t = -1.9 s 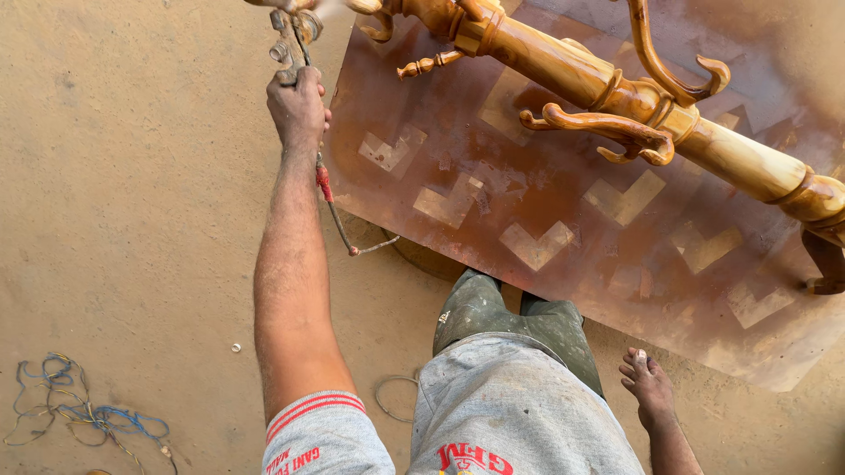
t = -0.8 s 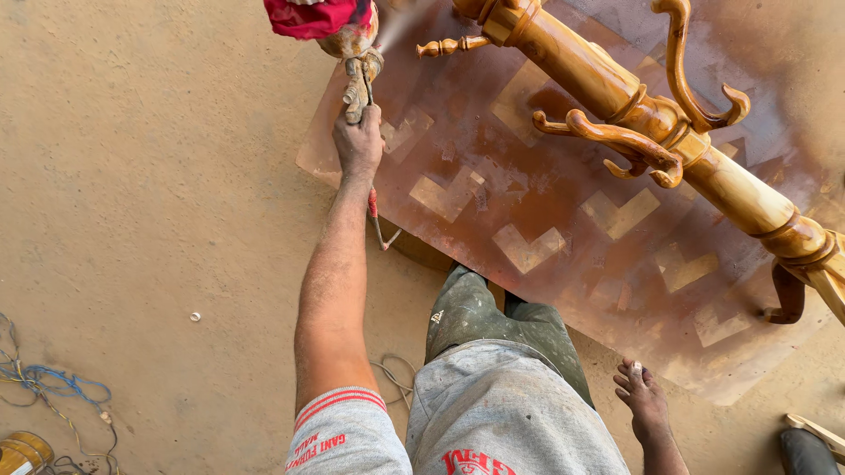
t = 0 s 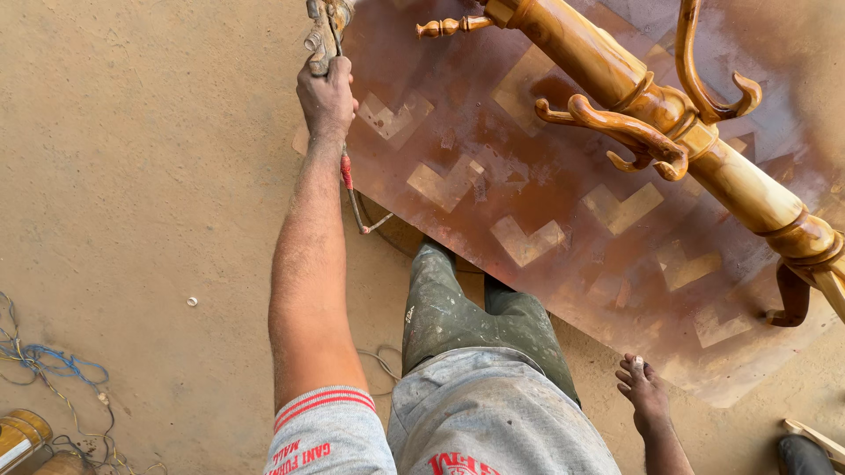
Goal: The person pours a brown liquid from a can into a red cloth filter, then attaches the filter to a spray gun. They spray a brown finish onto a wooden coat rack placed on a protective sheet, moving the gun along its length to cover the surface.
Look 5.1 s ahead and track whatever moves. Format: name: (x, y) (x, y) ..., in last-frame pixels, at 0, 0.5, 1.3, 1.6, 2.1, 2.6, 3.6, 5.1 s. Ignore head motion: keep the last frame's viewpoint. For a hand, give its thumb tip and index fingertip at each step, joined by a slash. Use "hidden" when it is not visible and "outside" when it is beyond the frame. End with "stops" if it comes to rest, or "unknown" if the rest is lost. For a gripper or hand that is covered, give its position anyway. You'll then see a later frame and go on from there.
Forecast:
spray gun with red cloth and white lid: (327, 26) outside outside outside (396, 17) (381, 11) (404, 5) outside
air hose: (364, 230) (323, 194) (298, 172) (281, 179) (345, 190) (314, 181) (332, 211) (247, 193)
left hand: (341, 61)/(345, 74) (291, 12)/(296, 24) outside outside/(298, 6) (393, 63)/(395, 76) (367, 73)/(373, 81) (386, 88)/(380, 100) (185, 7)/(195, 16)
right hand: (630, 354)/(618, 352) (560, 352)/(556, 354) (554, 343)/(553, 342) (550, 345)/(546, 346) (555, 346)/(551, 345) (549, 341)/(546, 342) (541, 324)/(533, 324) (496, 293)/(490, 294)

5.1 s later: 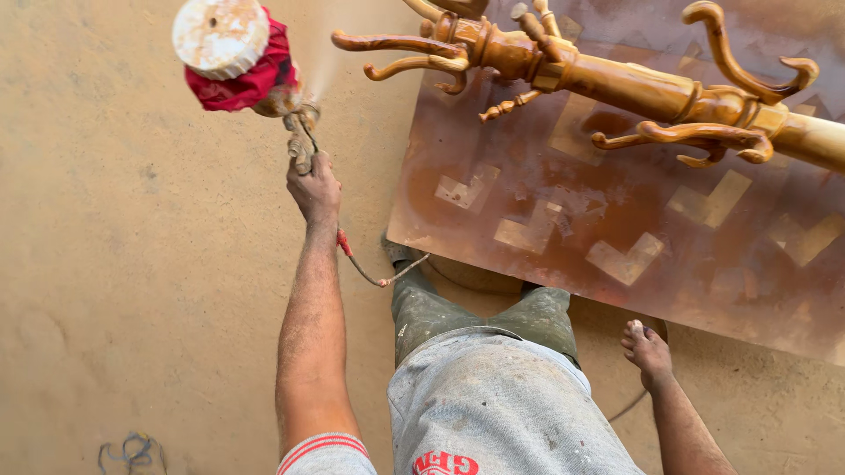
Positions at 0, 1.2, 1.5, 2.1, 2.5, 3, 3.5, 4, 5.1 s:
spray gun with red cloth and white lid: (271, 92) (302, 11) outside outside outside outside outside outside outside
air hose: (382, 282) (241, 197) (249, 159) (278, 97) (264, 96) (251, 95) outside outside outside
left hand: (318, 155)/(323, 159) (287, 77)/(292, 80) (316, 40)/(321, 44) (350, 29)/(355, 33) (332, 31)/(339, 32) (321, 20)/(328, 22) outside outside outside
right hand: (622, 315)/(613, 318) (415, 343)/(416, 342) (372, 330)/(372, 330) (311, 297)/(316, 299) (287, 292)/(292, 296) (291, 262)/(290, 268) (178, 32)/(237, 20) (232, 61)/(243, 83) outside

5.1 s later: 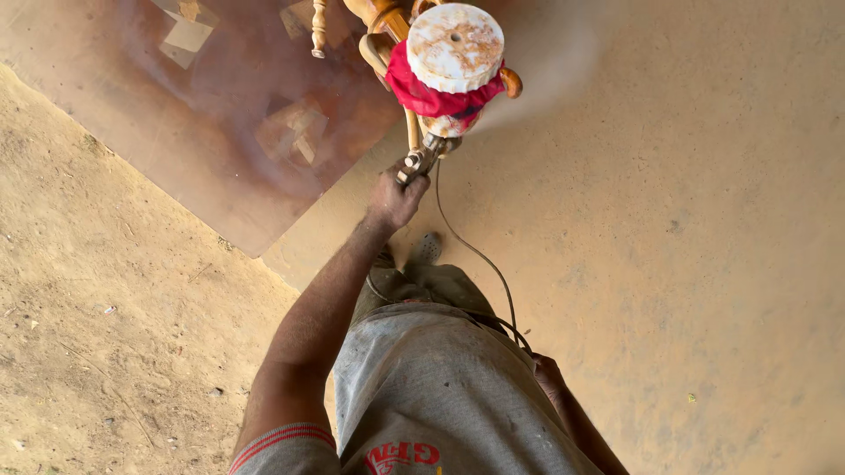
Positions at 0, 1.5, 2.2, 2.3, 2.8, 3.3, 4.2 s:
spray gun with red cloth and white lid: (444, 108) (286, 103) (320, 157) (310, 154) (308, 128) (323, 135) (337, 148)
air hose: (482, 317) (343, 329) (347, 350) (346, 348) (339, 347) (323, 347) (332, 357)
left hand: (423, 179)/(419, 168) (291, 158)/(291, 154) (318, 215)/(319, 215) (313, 209)/(315, 205) (306, 181)/(306, 176) (309, 185)/(310, 178) (322, 195)/(323, 189)
right hand: (511, 351)/(508, 352) (444, 376)/(446, 372) (451, 381)/(453, 375) (454, 383)/(456, 376) (449, 392)/(454, 384) (431, 396)/(436, 389) (439, 406)/(444, 401)

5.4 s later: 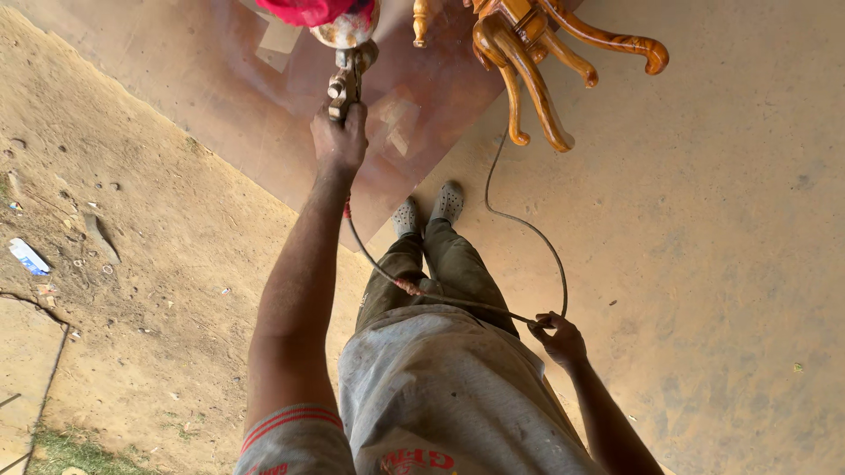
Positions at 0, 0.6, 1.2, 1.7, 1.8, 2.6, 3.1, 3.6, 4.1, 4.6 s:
spray gun with red cloth and white lid: (346, 40) (306, 9) outside outside outside outside outside outside outside outside
air hose: (415, 290) (390, 267) (357, 246) (293, 222) (285, 212) (236, 193) (172, 161) (139, 151) (145, 153) (136, 145)
left hand: (356, 103)/(355, 107) (315, 47)/(320, 57) (253, 10)/(259, 20) outside outside outside outside outside outside outside
right hand: (529, 326)/(538, 319) (486, 331)/(490, 330) (439, 348)/(426, 369) (362, 346)/(378, 359) (350, 348)/(369, 360) (313, 312)/(333, 334) (220, 297)/(241, 325) (185, 283)/(209, 313) (192, 285)/(220, 312) (171, 283)/(203, 310)

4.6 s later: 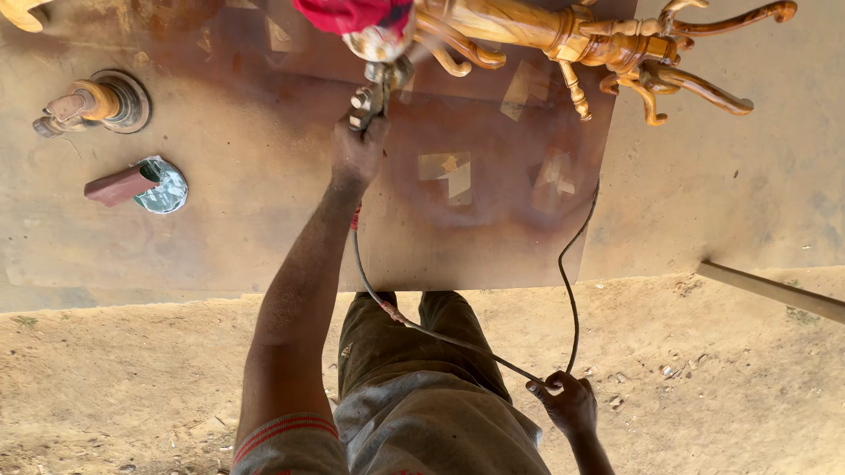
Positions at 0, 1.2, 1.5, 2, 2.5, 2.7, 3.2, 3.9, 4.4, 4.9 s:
spray gun with red cloth and white lid: (378, 50) (438, 33) (442, 23) (400, 23) (525, 49) (544, 48) (557, 27) (611, 45) (511, 74) (501, 100)
air hose: (399, 317) (422, 281) (420, 278) (409, 300) (415, 300) (414, 295) (411, 294) (421, 294) (419, 313) (432, 323)
left hand: (378, 122)/(378, 128) (447, 74)/(440, 69) (449, 66)/(439, 58) (415, 92)/(410, 92) (511, 107)/(503, 111) (528, 107)/(518, 112) (538, 81)/(528, 92) (582, 92)/(571, 105) (496, 136)/(486, 133) (493, 158)/(490, 153)
right hand: (524, 386)/(547, 390) (536, 369)/(552, 372) (537, 368)/(551, 371) (532, 369)/(545, 371) (526, 377)/(540, 380) (525, 376)/(538, 379) (526, 370)/(536, 373) (532, 362)/(541, 362) (533, 376)/(548, 375) (547, 387)/(563, 387)

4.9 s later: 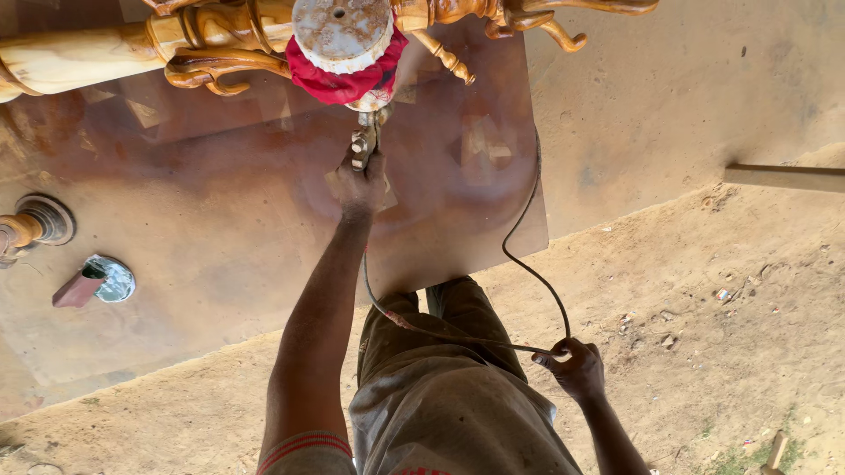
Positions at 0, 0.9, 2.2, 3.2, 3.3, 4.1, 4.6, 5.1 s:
spray gun with red cloth and white lid: (359, 87) (518, 76) outside (165, 167) (166, 178) (50, 213) outside outside
air hose: (403, 323) (476, 298) (430, 298) (421, 320) (417, 332) (368, 320) (296, 341) (270, 343)
left hand: (377, 151)/(374, 145) (517, 138)/(513, 138) (457, 47)/(446, 72) (255, 217)/(262, 216) (248, 234)/(255, 234) (149, 258)/(158, 255) (38, 262)/(50, 265) (24, 246)/(36, 249)
right hand: (532, 361)/(555, 355) (580, 342)/(599, 341) (566, 321)/(578, 315) (571, 356)/(574, 363) (549, 371)/(545, 382) (481, 358)/(468, 382) (405, 394)/(399, 410) (380, 393)/(381, 411)

